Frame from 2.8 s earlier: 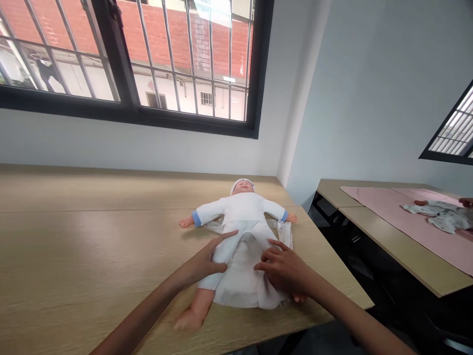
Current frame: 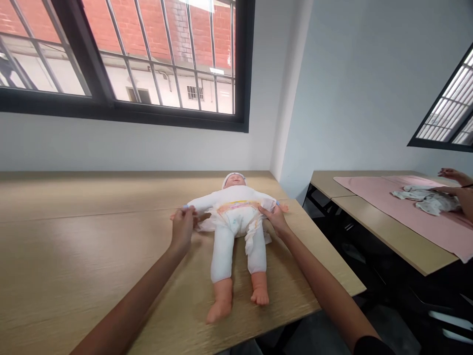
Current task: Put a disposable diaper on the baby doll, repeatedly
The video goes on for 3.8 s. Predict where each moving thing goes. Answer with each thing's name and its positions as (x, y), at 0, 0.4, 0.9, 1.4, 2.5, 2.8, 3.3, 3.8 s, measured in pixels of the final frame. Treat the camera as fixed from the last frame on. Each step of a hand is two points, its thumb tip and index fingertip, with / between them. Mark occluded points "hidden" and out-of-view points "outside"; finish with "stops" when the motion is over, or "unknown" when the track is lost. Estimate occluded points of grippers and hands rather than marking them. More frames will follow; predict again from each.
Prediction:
right hand: (259, 207)/(262, 202) (263, 217)/(265, 215) (266, 224)/(267, 226) (270, 210)/(270, 212) unknown

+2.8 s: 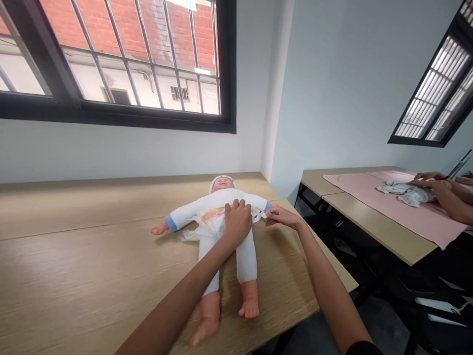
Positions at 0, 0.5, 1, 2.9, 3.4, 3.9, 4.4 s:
left hand: (246, 213)/(248, 215) (255, 213)/(253, 210) (261, 214)/(258, 218) (253, 216)/(255, 220) (250, 209)/(254, 208) (253, 218)/(256, 221) (255, 220)/(255, 221)
right hand: (265, 214)/(266, 220) (271, 218)/(271, 222) (267, 217)/(267, 221) (265, 213)/(267, 217) (263, 214)/(265, 215) (265, 213)/(266, 214) (268, 209)/(269, 211)

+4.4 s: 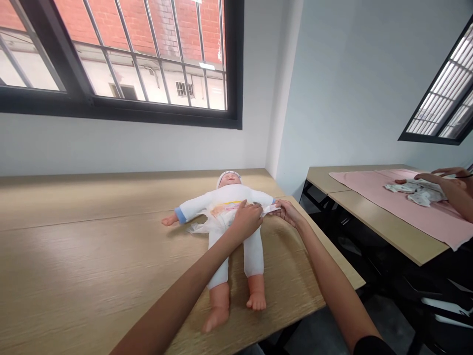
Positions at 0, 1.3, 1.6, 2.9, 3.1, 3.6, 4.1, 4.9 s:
left hand: (261, 216)/(261, 216) (272, 240)/(261, 222) (272, 240)/(262, 214) (200, 221)/(200, 222) (202, 216)/(203, 216) (204, 215)/(205, 214) (190, 214)/(197, 211) (190, 211)/(196, 201)
right hand: (274, 205)/(275, 207) (236, 205)/(247, 208) (242, 190)/(247, 200) (263, 198)/(263, 200) (263, 198)/(263, 201) (222, 207)/(221, 208) (203, 216)/(202, 214) (203, 211)/(204, 209)

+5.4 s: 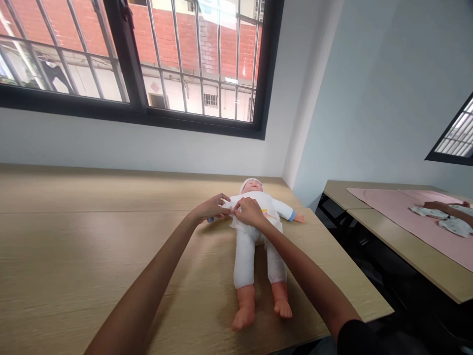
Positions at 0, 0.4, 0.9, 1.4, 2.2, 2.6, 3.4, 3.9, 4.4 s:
left hand: (232, 214)/(230, 204) (231, 218)/(233, 208) (232, 217)/(230, 209) (231, 217)/(232, 207) (230, 217)/(233, 207) (228, 218)/(235, 205) (244, 216)/(249, 208) (256, 217)/(253, 211) (260, 218)/(252, 215)
right hand: (236, 210)/(235, 211) (236, 210)/(234, 212) (232, 214)/(233, 207) (237, 209)/(236, 205) (239, 205)/(234, 203) (237, 221)/(232, 203) (246, 223)/(243, 216) (259, 220)/(249, 206) (272, 210)/(263, 190)

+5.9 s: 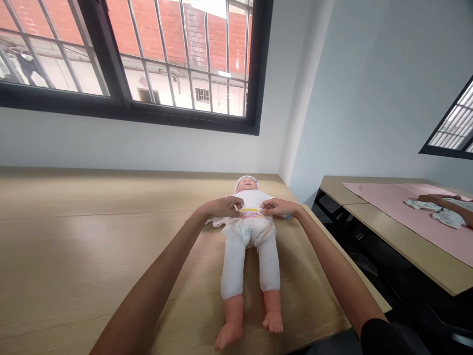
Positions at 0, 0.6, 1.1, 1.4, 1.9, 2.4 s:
left hand: (244, 217)/(241, 213) (247, 215)/(247, 212) (246, 213)/(246, 211) (248, 215)/(245, 214) (248, 215)/(252, 214) (248, 216)/(242, 218)
right hand: (261, 213)/(263, 217) (259, 213)/(256, 215) (263, 211)/(257, 207) (258, 214)/(258, 215) (257, 212)/(255, 213) (255, 215)/(259, 217)

